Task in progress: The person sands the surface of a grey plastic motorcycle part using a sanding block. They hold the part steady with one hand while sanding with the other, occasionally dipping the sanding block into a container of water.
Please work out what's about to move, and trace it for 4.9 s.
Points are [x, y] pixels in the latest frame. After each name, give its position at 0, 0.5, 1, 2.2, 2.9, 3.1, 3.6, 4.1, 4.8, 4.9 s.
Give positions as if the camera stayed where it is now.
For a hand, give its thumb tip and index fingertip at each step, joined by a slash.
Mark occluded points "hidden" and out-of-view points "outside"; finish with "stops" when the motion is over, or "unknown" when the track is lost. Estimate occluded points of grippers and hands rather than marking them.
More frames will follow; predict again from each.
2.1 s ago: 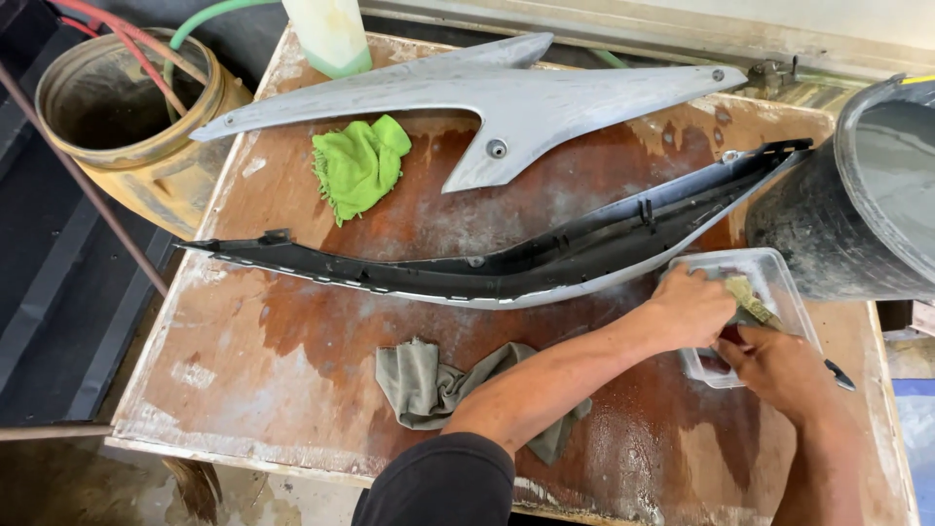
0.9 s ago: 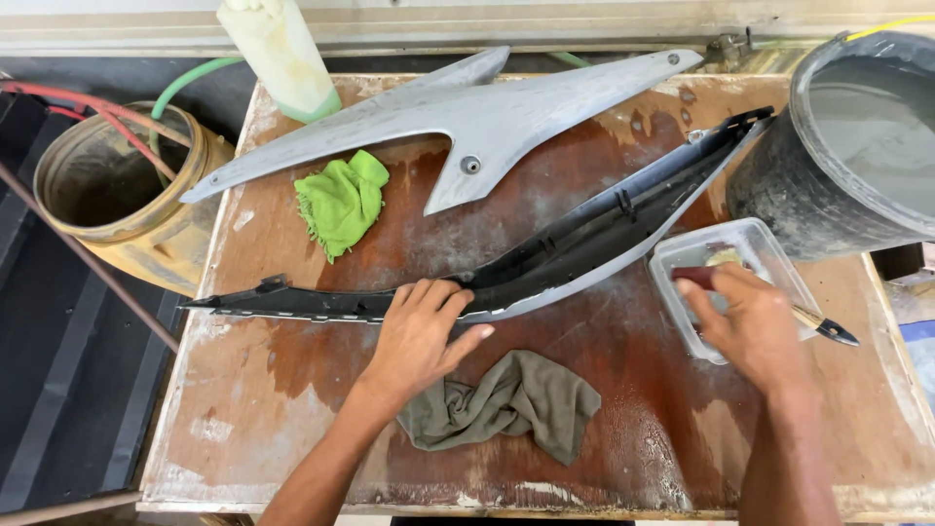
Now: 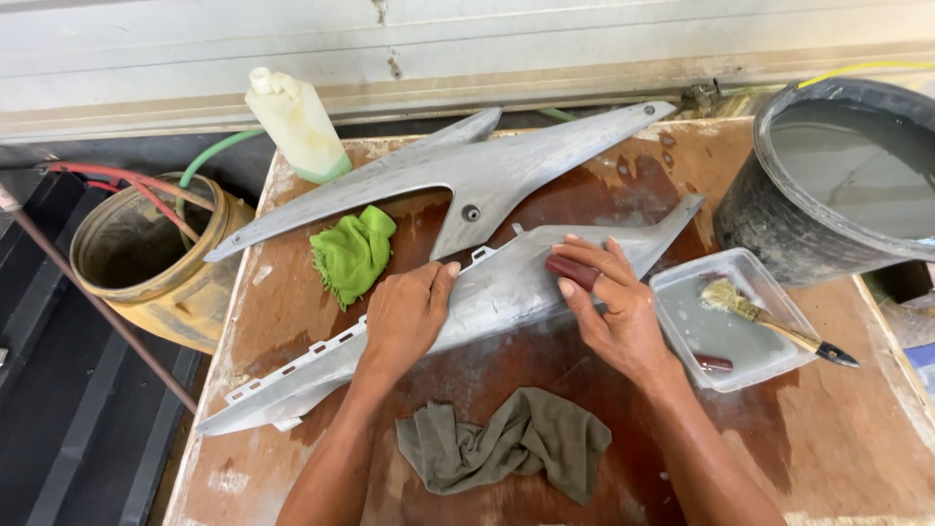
grey motorcycle panel with slotted tabs and black underside: [482, 295] [478, 285] [489, 275] [493, 284] stops
maroon sanding block: [573, 270] [526, 248] [522, 255] [514, 253] [525, 250] [498, 273] [506, 261] [504, 265] [517, 254] [505, 273]
left hand: [451, 264]/[436, 306] [435, 235]/[433, 277] [498, 272]/[455, 238] [454, 247]/[454, 253] stops
right hand: [559, 280]/[550, 268] [520, 260]/[508, 241] [514, 267]/[504, 241] [505, 271]/[499, 239] [517, 261]/[514, 234] [492, 285]/[483, 259] [498, 275]/[493, 248] [498, 276]/[489, 250] [510, 268]/[502, 242] [501, 279]/[494, 254]

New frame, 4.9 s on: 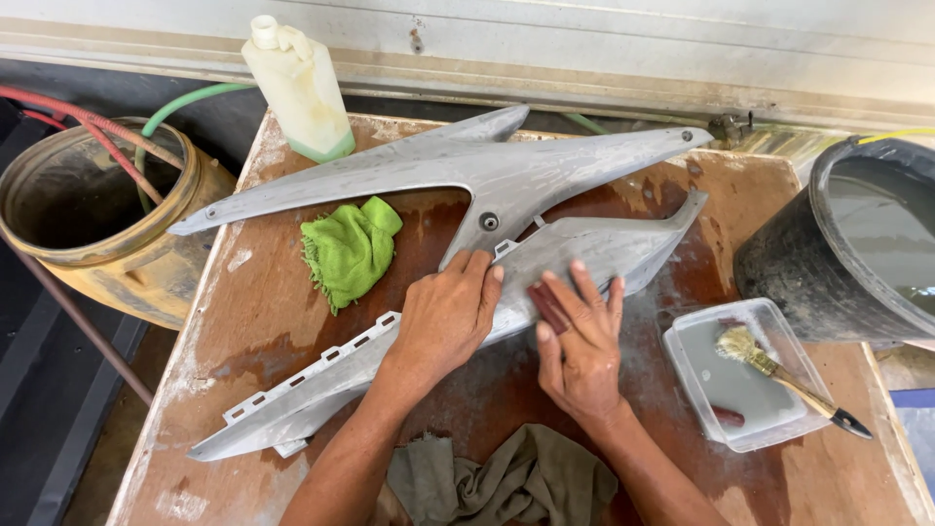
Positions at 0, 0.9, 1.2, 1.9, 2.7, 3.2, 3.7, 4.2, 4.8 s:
maroon sanding block: [551, 307] [576, 288] [570, 291] [566, 295] [579, 289] [561, 304] [567, 297] [585, 280] [581, 285]
right hand: [546, 314]/[539, 282] [567, 304]/[558, 271] [560, 306]/[553, 275] [555, 310]/[549, 278] [571, 301]/[563, 272] [552, 317]/[543, 291] [556, 306]/[548, 278] [578, 289]/[568, 263] [573, 299]/[564, 268]

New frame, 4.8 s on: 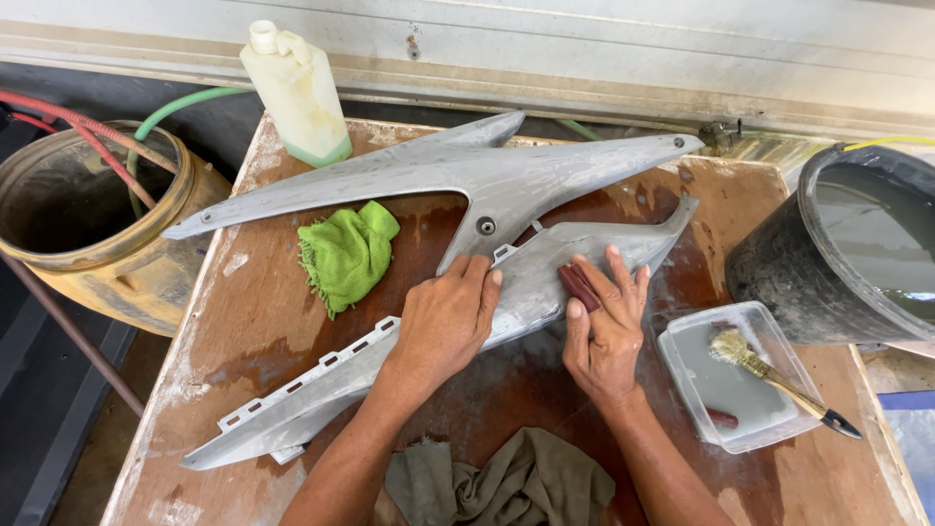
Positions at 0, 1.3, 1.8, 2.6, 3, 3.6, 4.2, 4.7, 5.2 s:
maroon sanding block: [580, 286] [568, 303] [589, 296] [577, 287] [547, 312] [538, 310] [556, 302] [544, 305] [518, 326]
right hand: [572, 299]/[563, 269] [563, 315]/[552, 280] [578, 311]/[573, 273] [570, 303]/[561, 271] [536, 324]/[529, 294] [530, 319]/[523, 293] [546, 317]/[537, 289] [534, 320]/[528, 292] [508, 340]/[501, 315]

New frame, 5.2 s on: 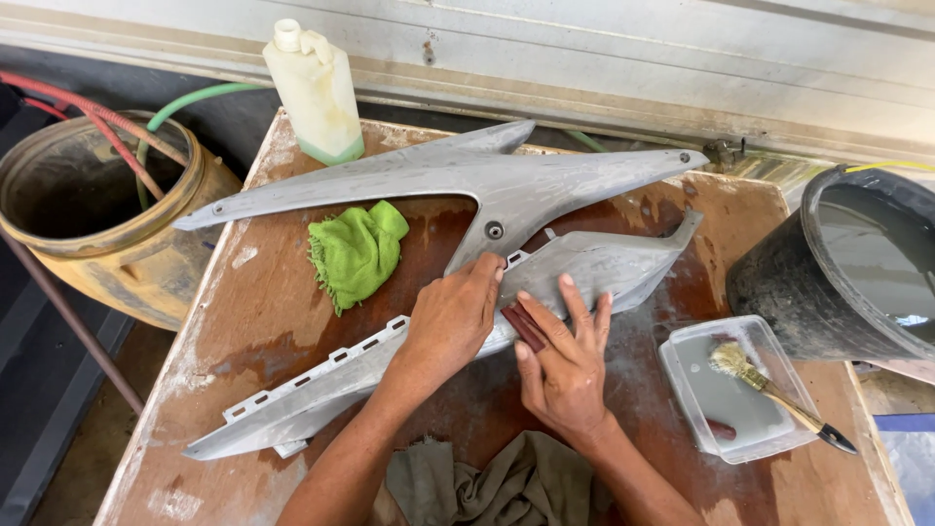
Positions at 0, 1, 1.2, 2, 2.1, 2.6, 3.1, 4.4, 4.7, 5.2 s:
maroon sanding block: [526, 326] [561, 312] [573, 305] [567, 313] [592, 296] [595, 289] [556, 303] [567, 296] [573, 289] [557, 297]
left hand: [497, 273]/[500, 274] [493, 273]/[501, 273] [495, 273]/[500, 273] [492, 273]/[500, 271] [493, 273]/[501, 272] [497, 273]/[504, 272] [500, 272]/[506, 273] [495, 273]/[500, 272] [487, 275]/[476, 293] [490, 270]/[472, 299]
right hand: [516, 339]/[509, 314] [553, 327]/[545, 294] [564, 320]/[556, 286] [558, 326]/[551, 291] [584, 309]/[576, 275] [591, 298]/[581, 277] [546, 314]/[538, 294] [557, 307]/[551, 287] [565, 301]/[559, 282] [546, 312]/[540, 293]

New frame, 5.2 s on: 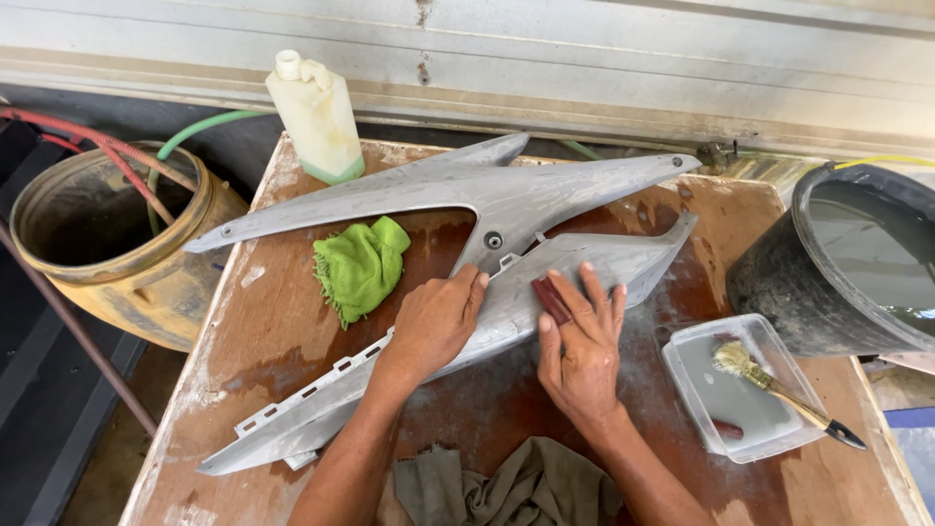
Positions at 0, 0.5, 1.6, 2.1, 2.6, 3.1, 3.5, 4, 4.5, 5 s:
maroon sanding block: [552, 300] [521, 321] [563, 308] [557, 309] [547, 317] [543, 318] [596, 290] [576, 297] [547, 317] [554, 304]
right hand: [542, 315]/[536, 296] [513, 336]/[506, 313] [554, 324]/[548, 296] [546, 325]/[542, 295] [537, 328]/[532, 303] [531, 326]/[526, 302] [586, 303]/[580, 275] [571, 312]/[561, 284] [537, 331]/[528, 303] [548, 312]/[540, 292]

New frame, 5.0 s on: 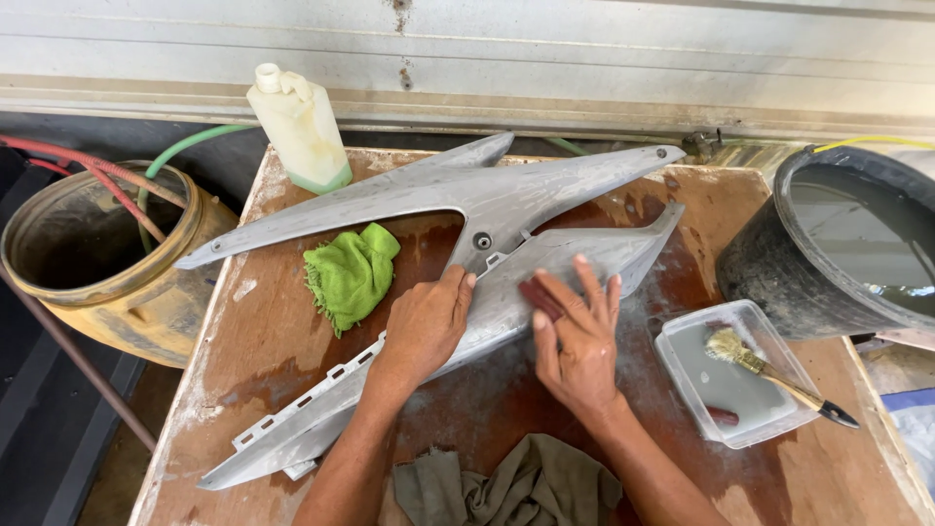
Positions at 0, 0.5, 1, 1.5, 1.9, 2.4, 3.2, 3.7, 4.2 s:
maroon sanding block: [542, 300] [539, 302] [508, 319] [515, 312] [511, 315] [523, 310] [514, 321] [524, 312] [529, 310]
right hand: [536, 308]/[528, 288] [529, 312]/[522, 299] [503, 332]/[494, 318] [509, 322]/[502, 307] [507, 326]/[498, 312] [519, 320]/[506, 303] [510, 333]/[498, 321] [518, 320]/[509, 317] [522, 323]/[510, 304]

